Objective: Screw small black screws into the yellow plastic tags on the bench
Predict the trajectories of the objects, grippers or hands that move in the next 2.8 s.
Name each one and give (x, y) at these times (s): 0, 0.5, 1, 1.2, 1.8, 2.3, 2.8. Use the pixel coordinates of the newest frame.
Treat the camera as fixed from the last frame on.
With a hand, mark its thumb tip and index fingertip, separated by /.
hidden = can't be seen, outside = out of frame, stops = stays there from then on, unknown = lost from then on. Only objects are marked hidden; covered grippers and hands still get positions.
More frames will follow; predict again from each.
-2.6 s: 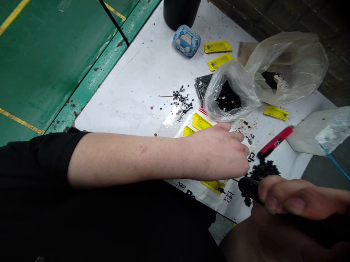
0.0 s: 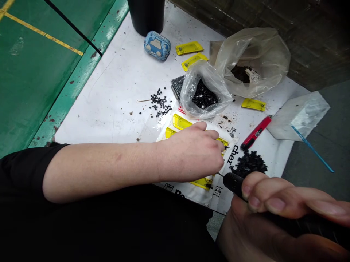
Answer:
left hand: (210, 162)/(202, 163) (209, 161)/(202, 162) (207, 159)/(200, 159) (208, 162)/(201, 160) (212, 119)/(205, 109) (217, 106)/(209, 99) (219, 113)/(210, 105)

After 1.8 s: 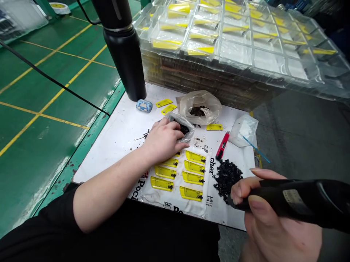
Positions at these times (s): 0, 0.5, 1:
black electric screwdriver: (293, 199) (304, 209) (312, 215)
left hand: (187, 143)/(183, 137) (187, 135)/(183, 131) (189, 138)/(185, 134)
right hand: (251, 194)/(256, 171) (255, 201)/(256, 177) (256, 205)/(257, 181)

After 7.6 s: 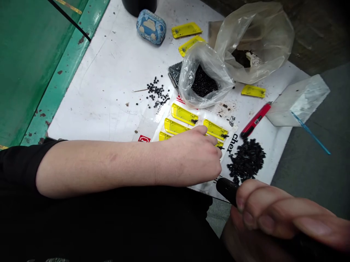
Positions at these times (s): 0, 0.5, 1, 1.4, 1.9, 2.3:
left hand: (205, 169)/(199, 169) (211, 179)/(203, 169) (201, 103)/(197, 96) (205, 91)/(203, 86) (208, 93)/(206, 88) (200, 82)/(212, 89)

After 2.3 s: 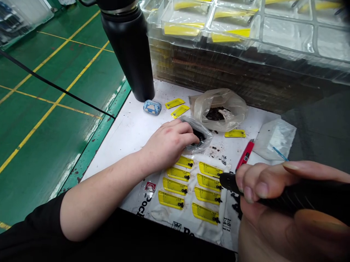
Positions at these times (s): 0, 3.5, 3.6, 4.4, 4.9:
black electric screwdriver: (295, 196) hidden (253, 186) (204, 148) (202, 147)
left hand: (188, 140)/(198, 143) (175, 164)/(179, 163) (172, 161)/(175, 161) (177, 161)/(177, 159) (178, 160)/(177, 159)

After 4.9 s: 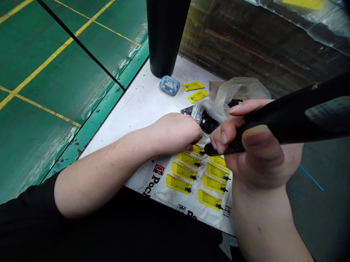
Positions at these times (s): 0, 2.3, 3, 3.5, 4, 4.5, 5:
black electric screwdriver: (282, 120) (290, 159) (294, 164) (293, 162) (288, 160) (308, 165) hidden
right hand: (245, 134)/(237, 110) (261, 142)/(250, 144) (257, 144)/(259, 144) (252, 144)/(252, 151) (251, 143)/(251, 154) (258, 137)/(249, 145) unknown

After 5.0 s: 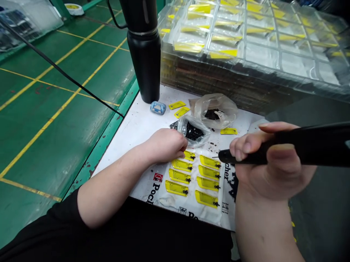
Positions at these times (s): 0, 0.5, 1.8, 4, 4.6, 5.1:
black electric screwdriver: (290, 146) (302, 145) (297, 157) (203, 159) (196, 160) (200, 168)
left hand: (182, 154)/(179, 152) (194, 152)/(193, 139) (198, 150)/(200, 153) (183, 167)/(177, 166) stops
right hand: (270, 147)/(266, 128) (263, 144)/(264, 130) (307, 166)/(281, 140) (204, 163)/(204, 140) (191, 155)/(194, 143) (202, 172)/(203, 152)

